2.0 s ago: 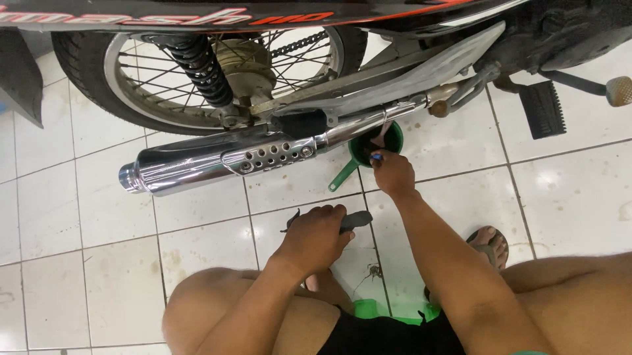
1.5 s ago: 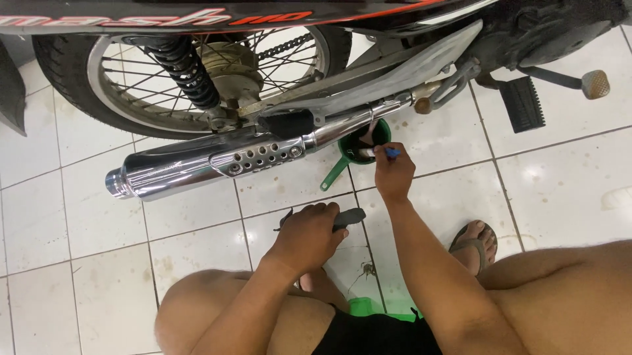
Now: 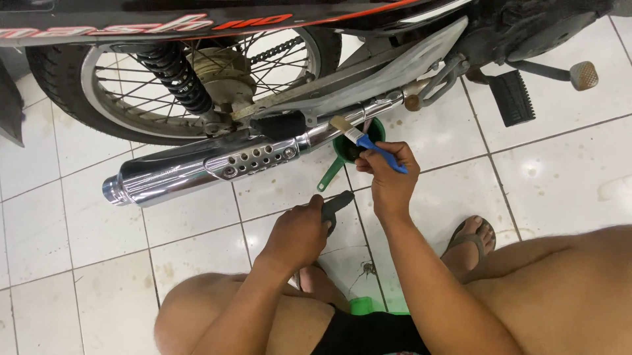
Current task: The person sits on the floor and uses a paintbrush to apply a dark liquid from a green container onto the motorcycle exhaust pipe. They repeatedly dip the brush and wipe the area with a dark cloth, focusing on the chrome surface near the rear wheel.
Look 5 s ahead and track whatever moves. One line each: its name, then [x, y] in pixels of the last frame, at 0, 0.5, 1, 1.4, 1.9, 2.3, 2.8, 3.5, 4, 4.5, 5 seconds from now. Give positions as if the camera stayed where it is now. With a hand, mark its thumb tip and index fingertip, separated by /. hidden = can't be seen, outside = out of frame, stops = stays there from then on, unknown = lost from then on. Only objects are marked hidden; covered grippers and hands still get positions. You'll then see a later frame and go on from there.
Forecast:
blue-handled paintbrush: [366, 143] [357, 150] [353, 151] [382, 139] [381, 145] [380, 145] [397, 129] [382, 141] [357, 154] [367, 152] [374, 144]
right hand: [364, 151]/[374, 148] [358, 156]/[364, 154] [354, 157]/[361, 153] [384, 147]/[389, 144] [381, 151]/[387, 151] [382, 151]/[388, 150] [397, 141]/[402, 136] [385, 147]/[389, 145] [361, 159]/[366, 158] [370, 156]/[374, 154] [375, 151]/[379, 151]

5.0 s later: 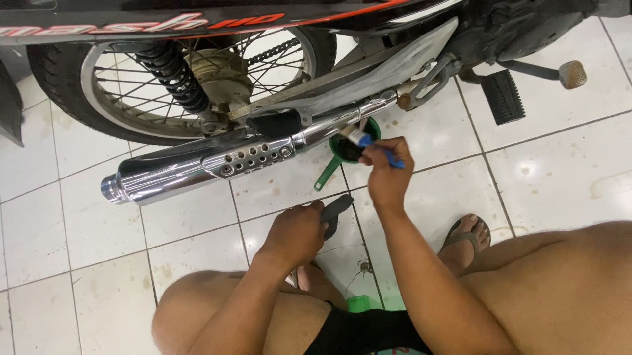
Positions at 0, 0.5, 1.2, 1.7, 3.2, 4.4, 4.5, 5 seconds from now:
blue-handled paintbrush: [368, 142] [376, 141] [373, 136] [344, 148] [368, 133] [339, 150] [356, 140] [336, 149]
right hand: [370, 148]/[373, 149] [378, 147]/[381, 145] [372, 145]/[378, 141] [345, 154]/[351, 150] [369, 144]/[372, 138] [343, 157]/[348, 150] [359, 148]/[362, 142] [341, 159]/[344, 149]

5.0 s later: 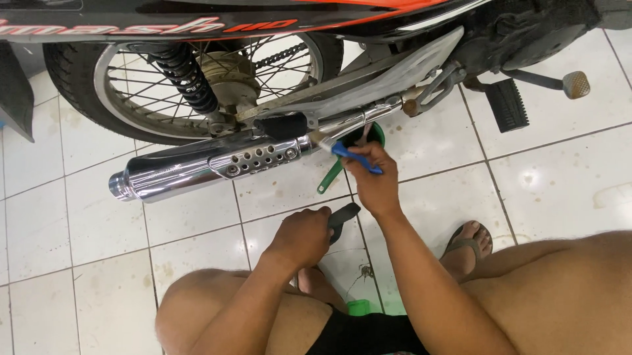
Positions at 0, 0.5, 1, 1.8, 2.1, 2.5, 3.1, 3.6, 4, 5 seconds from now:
blue-handled paintbrush: [342, 151] [354, 147] [361, 144] [348, 153] [352, 147] [368, 140] [401, 132] [372, 136] [376, 136] [367, 144]
right hand: [346, 161]/[349, 151] [359, 156]/[362, 149] [365, 155]/[367, 150] [352, 161]/[357, 154] [356, 157]/[359, 151] [372, 151]/[373, 145] [399, 142]/[400, 137] [372, 147]/[371, 146] [379, 147]/[379, 144] [368, 155]/[372, 150]

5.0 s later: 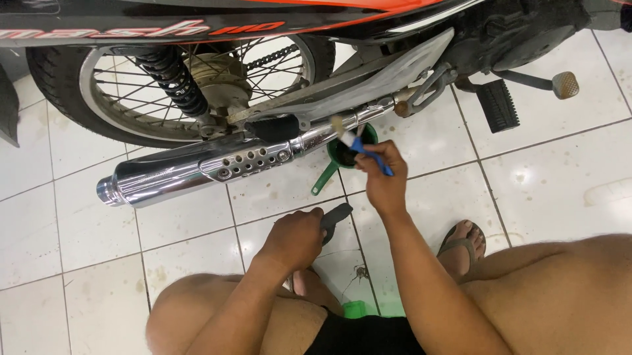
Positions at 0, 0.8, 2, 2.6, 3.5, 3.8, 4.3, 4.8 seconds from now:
blue-handled paintbrush: [359, 146] [339, 156] [340, 162] [333, 162] [345, 154] [356, 152] stops
right hand: [361, 157]/[364, 152] [343, 166]/[344, 159] [345, 165]/[345, 161] [338, 166]/[338, 161] [348, 157]/[349, 154] [364, 154]/[363, 150] [365, 159]/[361, 156] [372, 156]/[367, 153]

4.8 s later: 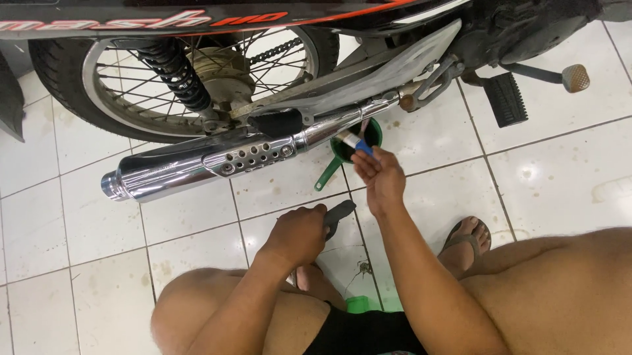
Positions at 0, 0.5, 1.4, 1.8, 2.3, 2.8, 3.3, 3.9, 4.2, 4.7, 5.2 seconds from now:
blue-handled paintbrush: [362, 147] [406, 130] [369, 139] [352, 144] [379, 134] [408, 138] [415, 131] [410, 133] [407, 132] stops
dark gray cloth: [337, 214] [339, 215] [338, 214] [339, 207] [342, 189] [330, 131] [344, 118] [313, 136] [340, 122] [345, 123] [328, 139]
left hand: [319, 230]/[320, 220] [318, 232]/[322, 222] [319, 230]/[320, 219] [317, 223]/[323, 210] [318, 199]/[336, 183] [341, 161]/[341, 129] [354, 140]/[370, 117] [302, 172]/[322, 150] [342, 144]/[359, 121] [344, 141]/[357, 115] [334, 159]/[333, 135]
right hand: [377, 151]/[372, 148] [416, 139]/[415, 135] [366, 147]/[366, 145] [363, 155]/[360, 152] [384, 142]/[384, 138] [417, 143]/[416, 141] [426, 140]/[426, 137] [421, 140]/[420, 137] [419, 141]/[419, 137] [421, 138]/[420, 134] [415, 138]/[415, 134]

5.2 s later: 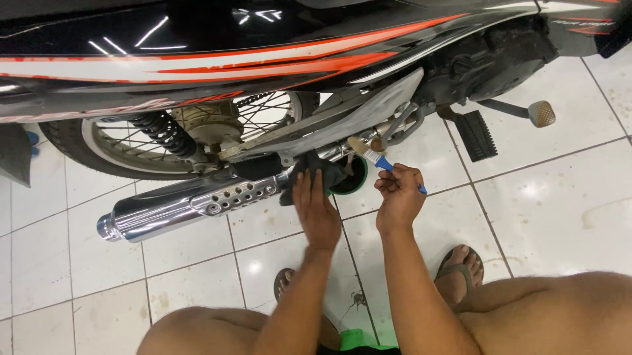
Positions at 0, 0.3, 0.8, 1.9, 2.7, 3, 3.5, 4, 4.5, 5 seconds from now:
blue-handled paintbrush: [384, 164] [377, 167] [388, 164] [349, 167] [347, 169] [338, 178] [367, 168] [385, 167] [381, 164] [375, 167]
dark gray cloth: [314, 173] [335, 203] [328, 173] [304, 183] [323, 181] [295, 195] [310, 213] [331, 169] [331, 183] [318, 178]
left hand: [321, 191]/[318, 169] [316, 203]/[317, 201] [307, 164]/[317, 150] [293, 165]/[298, 153] [305, 162]/[307, 154] [286, 179]/[285, 172] [300, 198]/[290, 193] [322, 189]/[326, 167] [324, 191]/[319, 177] [318, 192]/[315, 175]
right hand: [395, 172]/[395, 168] [387, 173]/[387, 170] [399, 171]/[399, 167] [356, 175]/[354, 171] [355, 175]/[354, 171] [346, 184]/[344, 178] [375, 174]/[375, 169] [394, 172]/[394, 167] [391, 171]/[390, 167] [384, 174]/[384, 171]

